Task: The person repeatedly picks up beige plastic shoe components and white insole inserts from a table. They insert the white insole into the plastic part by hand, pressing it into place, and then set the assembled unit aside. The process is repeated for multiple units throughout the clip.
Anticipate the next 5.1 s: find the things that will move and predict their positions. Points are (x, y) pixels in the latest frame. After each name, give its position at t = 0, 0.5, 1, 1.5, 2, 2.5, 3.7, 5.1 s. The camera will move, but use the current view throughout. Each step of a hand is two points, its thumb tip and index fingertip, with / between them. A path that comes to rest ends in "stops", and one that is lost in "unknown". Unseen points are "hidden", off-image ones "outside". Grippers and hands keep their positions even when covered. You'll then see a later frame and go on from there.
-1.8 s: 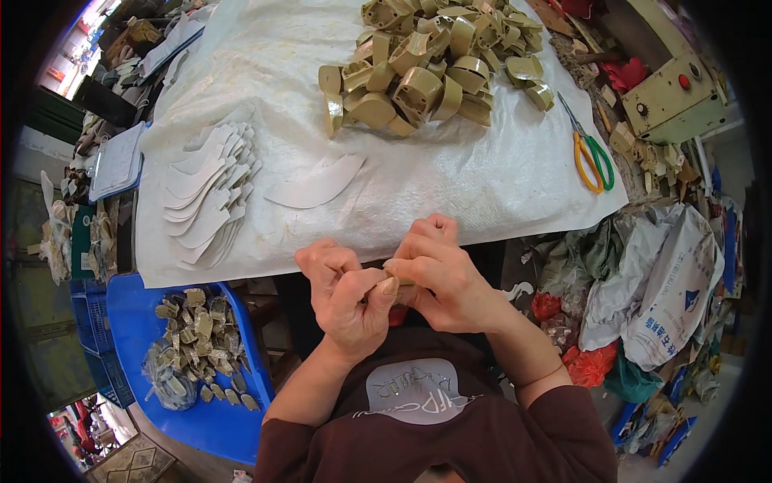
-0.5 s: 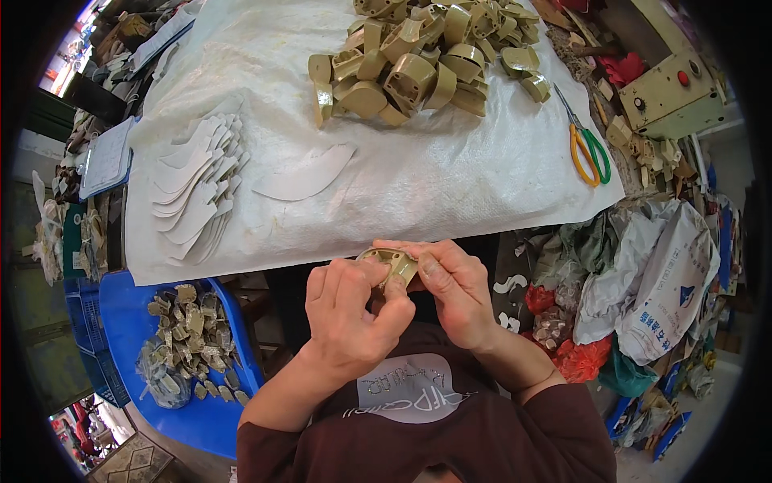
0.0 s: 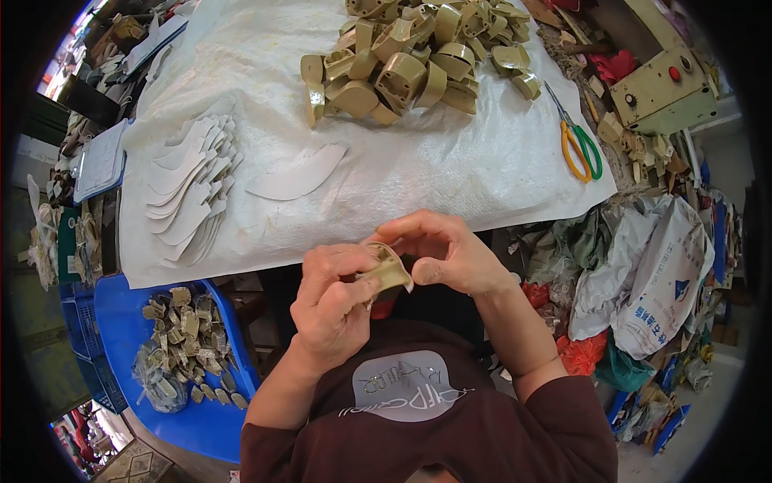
beige plastic shoe heel: (386, 268) (388, 261) (387, 263) (384, 262) (400, 277) (394, 267) (386, 275) (372, 258)
curved white strip with glitter face: (374, 239) (402, 241) (401, 249) (400, 259) (414, 281) (403, 279) (376, 253) (361, 241)
left hand: (382, 277)/(372, 281) (385, 278)/(378, 274) (378, 286)/(377, 287) (383, 276)/(376, 277) (396, 287)/(395, 290) (395, 274)/(387, 267) (378, 271)/(381, 223) (393, 290)/(344, 204)
right hand: (414, 284)/(379, 237) (424, 233)/(401, 238) (421, 242)/(393, 249) (438, 237)/(397, 242) (408, 283)/(381, 227) (403, 273)/(403, 257) (390, 308)/(389, 242) (390, 265)/(394, 220)

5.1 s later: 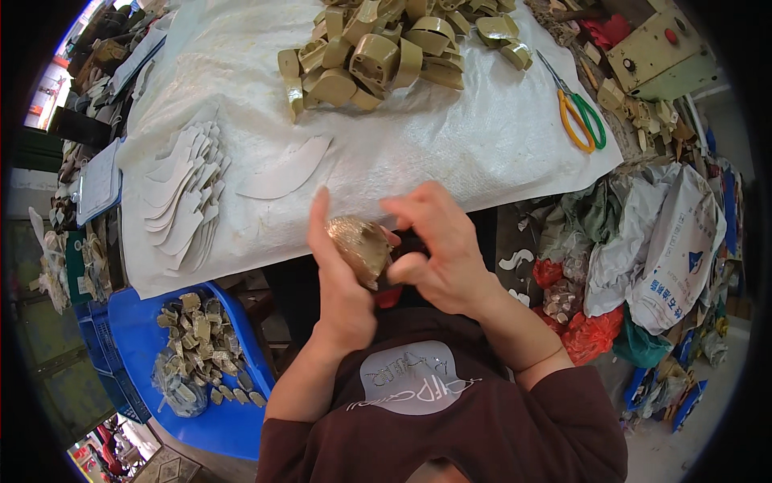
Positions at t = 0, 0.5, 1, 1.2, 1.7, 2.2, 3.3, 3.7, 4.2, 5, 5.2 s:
beige plastic shoe heel: (361, 250) (384, 258) (387, 257) (385, 249) (375, 239) (168, 340) hidden hidden hidden hidden hidden
curved white strip with glitter face: (347, 233) (384, 239) (388, 230) (381, 221) (374, 218) (165, 327) hidden hidden hidden hidden hidden
beige plastic shoe heel: (374, 63) (374, 63) (374, 63) (374, 63) (374, 63) (374, 63) (432, 117) (449, 136) (366, 242) (382, 261) (370, 259)
curved white strip with glitter face: (287, 174) (287, 174) (287, 174) (287, 174) (287, 174) (287, 174) (398, 115) (339, 140) (313, 233) (330, 239) (325, 241)
left hand: (384, 282)/(327, 196) (378, 278)/(366, 230) (400, 269)/(366, 240) (397, 252)/(365, 235) (382, 249)/(348, 236) (179, 339)/(152, 339) (397, 110)/(400, 70) (335, 149)/(362, 131) (323, 238)/(343, 209) (316, 251)/(351, 218) (319, 253)/(352, 221)
right hand: (380, 256)/(382, 208) (400, 217)/(389, 224) (404, 221)/(385, 227) (396, 219)/(380, 214) (372, 247)/(366, 211) (315, 184)/(303, 165) (429, 103)/(419, 73) (456, 147)/(455, 116) (383, 244)/(385, 221) (388, 251)/(390, 241) (383, 248)/(382, 241)

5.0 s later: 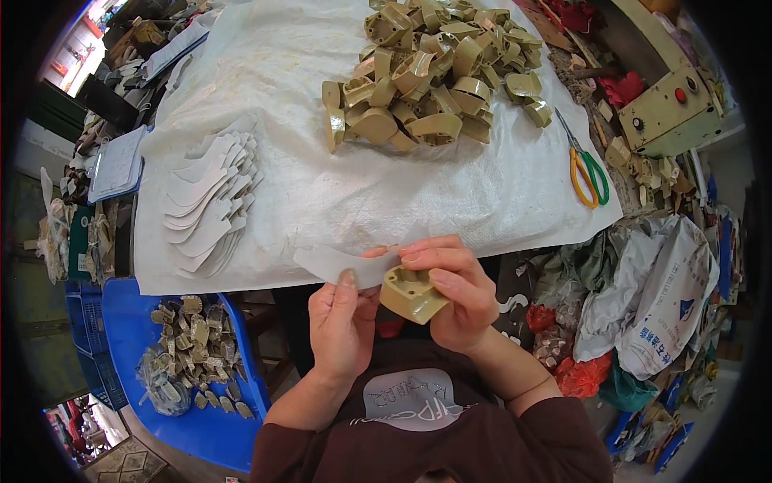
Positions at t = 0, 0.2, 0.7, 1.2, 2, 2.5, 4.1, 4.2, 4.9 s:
beige plastic shoe heel: (413, 293) (402, 291) (390, 282) (383, 274) (396, 307) (366, 278) (401, 281) (397, 280) (405, 283)
curved white strip with glitter face: (352, 267) (347, 269) (345, 277) (361, 274) (383, 298) (394, 235) (404, 268) (401, 268) (410, 296)
left hand: (345, 277)/(378, 251) (348, 280)/(380, 254) (347, 286)/(367, 251) (357, 281)/(366, 264) (399, 303)/(385, 301) (369, 295)/(361, 301) (395, 291)/(387, 291) (394, 290)/(386, 289) (407, 289)/(398, 277)
right hand: (411, 285)/(422, 277) (408, 282)/(415, 276) (402, 275)/(405, 272) (414, 290)/(393, 275) (406, 312)/(388, 301) (422, 297)/(426, 268) (418, 281)/(404, 238) (422, 280)/(409, 237) (408, 281)/(417, 270)

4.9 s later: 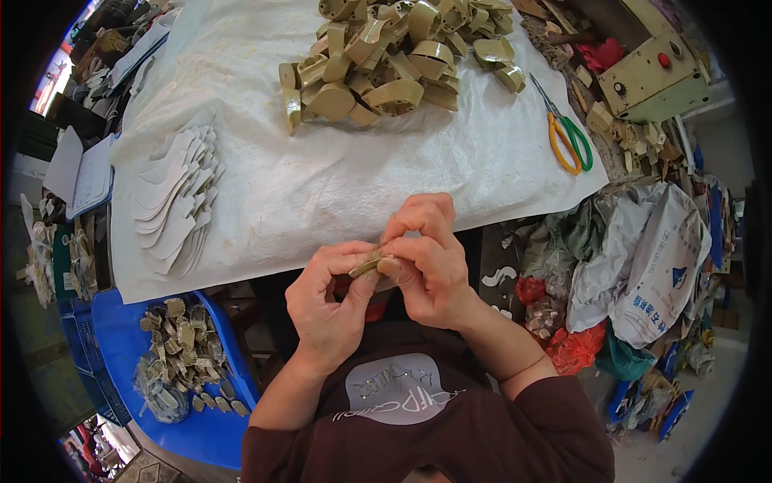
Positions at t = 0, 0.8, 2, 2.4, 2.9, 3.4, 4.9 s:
beige plastic shoe heel: (372, 264) (376, 280) (353, 256) (353, 255) (366, 274) (373, 270) (175, 338)
curved white strip with glitter face: (384, 278) (363, 259) (341, 232) (349, 245) (366, 254) (371, 244) (172, 327)
left hand: (378, 271)/(367, 259) (363, 278)/(365, 214) (306, 248)/(329, 201) (373, 290)/(308, 212) (370, 290)/(356, 244) (386, 272)/(352, 255) (169, 341)/(148, 336)
right hand: (377, 262)/(385, 249) (381, 304)/(384, 233) (375, 262)/(350, 217) (359, 268)/(361, 219) (383, 243)/(372, 248) (391, 237)/(366, 235) (220, 198)/(205, 177)

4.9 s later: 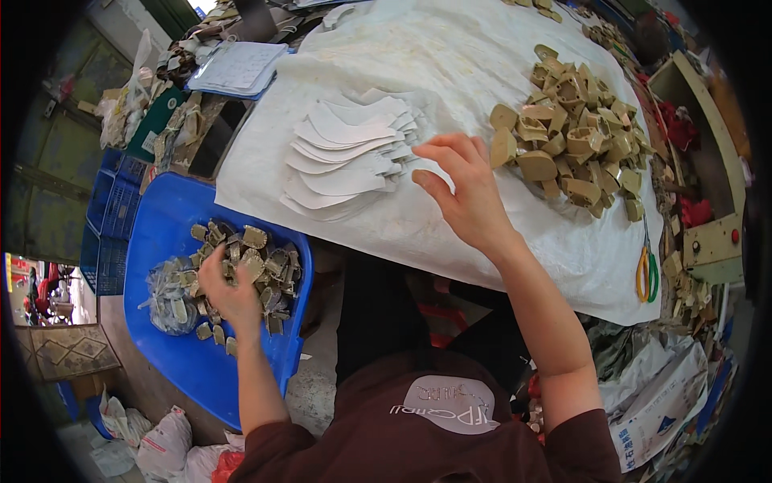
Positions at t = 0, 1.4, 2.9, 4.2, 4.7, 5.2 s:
beige plastic shoe heel: (583, 191) (583, 191) (573, 233) (542, 284) (528, 282) (538, 296)
curved white strip with glitter face: hidden hidden (487, 246) (496, 272) (502, 281) (512, 292)
small bunch of curved white strips: hidden (441, 189) (462, 206) stops
left hand: (240, 265)/(221, 247) (441, 234)/(456, 222) (484, 249)/(495, 236) (492, 274)/(499, 252) (500, 286)/(509, 269) (513, 295)/(515, 284)
right hand: (419, 179)/(417, 153) (473, 210)/(468, 192) (556, 249)/(576, 222) (523, 289)/(540, 278) (516, 305)/(522, 283) (514, 311)/(525, 287)

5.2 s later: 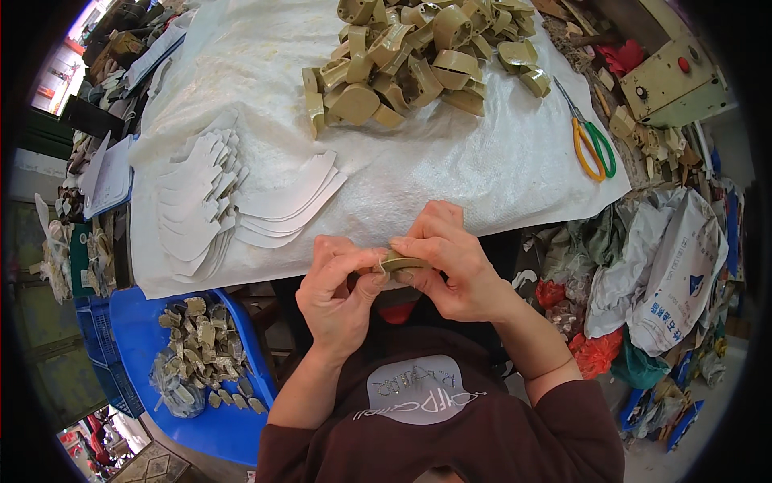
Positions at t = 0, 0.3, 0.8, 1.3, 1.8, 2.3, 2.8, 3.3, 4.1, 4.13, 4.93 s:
beige plastic shoe heel: (402, 266) (391, 285) (350, 262) (399, 279) (393, 271) (406, 278) (403, 270) (401, 269) (407, 291) (408, 293) (381, 263)
curved white strip with glitter face: (385, 266) (377, 274) (390, 264) (420, 260) (410, 265) (417, 271) (410, 292) (387, 264) (389, 276) (391, 280) (364, 241)
left hand: (386, 269)/(381, 257) (397, 279)/(379, 274) (349, 277)/(344, 283) (394, 302)/(390, 299) (388, 280)/(378, 283) (397, 285)/(387, 282) (398, 272)/(386, 264) (406, 286)/(399, 286) (366, 289)/(377, 217) (370, 292)/(380, 218) (323, 262)/(346, 207)
right hand: (408, 280)/(393, 255) (402, 290)/(380, 270) (408, 282)/(405, 253) (451, 255)/(417, 256) (441, 247)/(403, 243) (415, 255)/(393, 236) (407, 266)/(409, 259) (417, 278)/(400, 231) (386, 254)/(372, 257) (387, 258)/(374, 262) (403, 254)/(371, 226)

